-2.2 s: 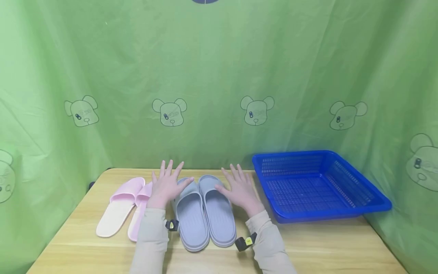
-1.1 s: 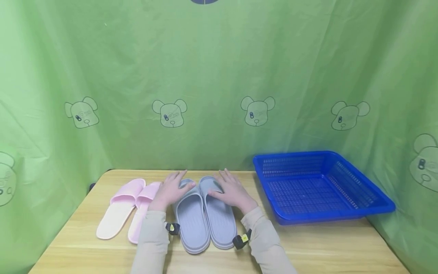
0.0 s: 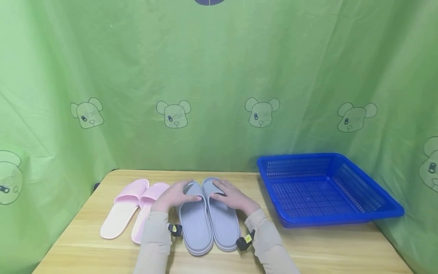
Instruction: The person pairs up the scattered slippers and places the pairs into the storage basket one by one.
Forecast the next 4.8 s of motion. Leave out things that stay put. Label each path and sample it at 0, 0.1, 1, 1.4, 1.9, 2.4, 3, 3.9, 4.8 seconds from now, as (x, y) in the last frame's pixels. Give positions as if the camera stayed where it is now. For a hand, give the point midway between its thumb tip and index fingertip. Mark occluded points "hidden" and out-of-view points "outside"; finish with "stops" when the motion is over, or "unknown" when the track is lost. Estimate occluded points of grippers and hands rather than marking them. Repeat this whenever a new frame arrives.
gray-blue slipper: (195, 218) (195, 218) (194, 218) (195, 218) (194, 215) (192, 209) (191, 205) (188, 198) (185, 192)
gray-blue slipper: (223, 215) (223, 215) (223, 218) (224, 219) (225, 215) (226, 208) (226, 203) (226, 197) (227, 187)
left hand: (208, 187) (208, 187) (209, 188) (210, 188) (209, 185) (207, 181) (203, 178) (196, 174) (189, 168)
right hand: (223, 186) (223, 186) (225, 187) (226, 187) (227, 183) (230, 179) (232, 175) (235, 170) (241, 162)

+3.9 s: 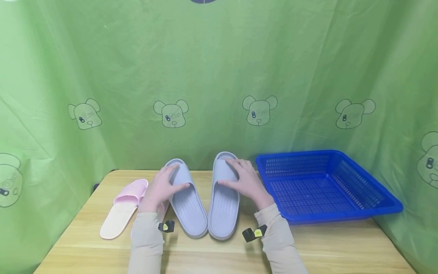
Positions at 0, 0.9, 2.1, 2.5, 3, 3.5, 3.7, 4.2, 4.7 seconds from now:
gray-blue slipper: (186, 198) (183, 191) (178, 183) (179, 182) (179, 182) (180, 183) (180, 182) (179, 181) (179, 177)
gray-blue slipper: (224, 196) (225, 186) (226, 175) (226, 174) (225, 173) (223, 173) stops
left hand: (195, 173) (187, 167) (177, 166) (177, 167) (176, 168) (177, 169) (177, 169) (179, 169) (182, 168)
right hand: (233, 169) (239, 161) (249, 155) stops

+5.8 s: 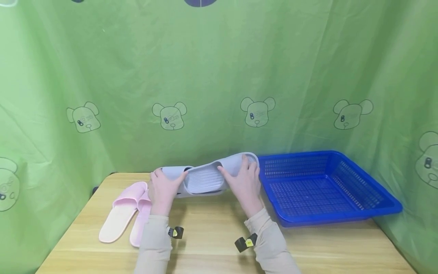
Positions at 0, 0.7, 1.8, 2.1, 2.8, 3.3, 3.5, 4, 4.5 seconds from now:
gray-blue slipper: (178, 175) (174, 175) (167, 175) (167, 175) (167, 175) (168, 174) (168, 174) (172, 173) (177, 172)
gray-blue slipper: (218, 174) (215, 175) (205, 176) (205, 176) (204, 180) (206, 180) (205, 179) (207, 180) (210, 177)
left hand: (185, 171) (181, 171) (173, 171) (173, 170) (174, 169) (175, 169) (175, 169) (179, 168) (183, 167)
right hand: (243, 160) (243, 160) (230, 171) (229, 173) (225, 178) stops

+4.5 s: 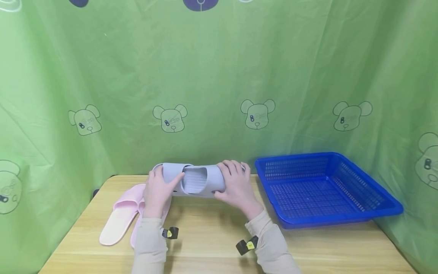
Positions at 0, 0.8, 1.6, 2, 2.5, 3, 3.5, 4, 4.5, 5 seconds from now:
gray-blue slipper: (177, 174) (183, 177) (182, 179) (183, 179) (184, 178) (184, 178) (186, 178) (187, 179) stops
gray-blue slipper: (211, 179) (217, 177) (219, 177) stops
left hand: (183, 169) (193, 176) (189, 180) (190, 180) (190, 180) (190, 179) (192, 180) (193, 180) stops
right hand: (226, 178) (234, 175) stops

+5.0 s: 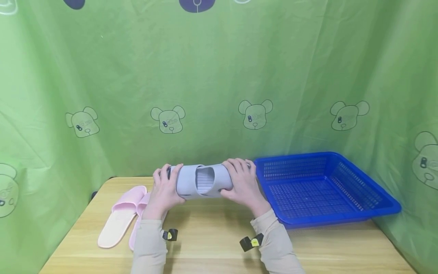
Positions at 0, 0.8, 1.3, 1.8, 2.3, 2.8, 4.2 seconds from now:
gray-blue slipper: (188, 180) (190, 179) (193, 178) (196, 177) (199, 176) (206, 173) (219, 169)
gray-blue slipper: (220, 178) (223, 177) (226, 176) (229, 175) (233, 174) (240, 172) (255, 169)
left hand: (194, 181) (195, 181) (199, 179) (202, 179) (204, 178) (206, 175) (225, 182)
right hand: (233, 176) (235, 175) (239, 175) (242, 173) (246, 172) (253, 170) (267, 168)

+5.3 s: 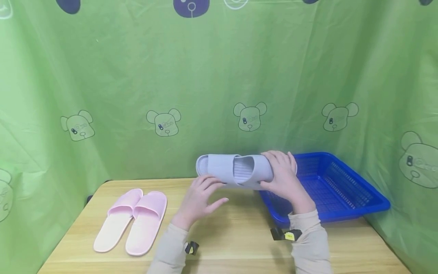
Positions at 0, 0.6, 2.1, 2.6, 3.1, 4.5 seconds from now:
gray-blue slipper: (224, 170) (229, 170) (248, 168) (253, 168) (258, 167) (274, 166)
gray-blue slipper: (260, 169) (265, 168) (285, 166) (291, 165) (296, 164) (314, 162)
left hand: (237, 191) (244, 196) (254, 204) (258, 206) (263, 208) (286, 219)
right hand: (271, 168) (276, 168) (296, 165) (301, 165) (306, 163) (324, 161)

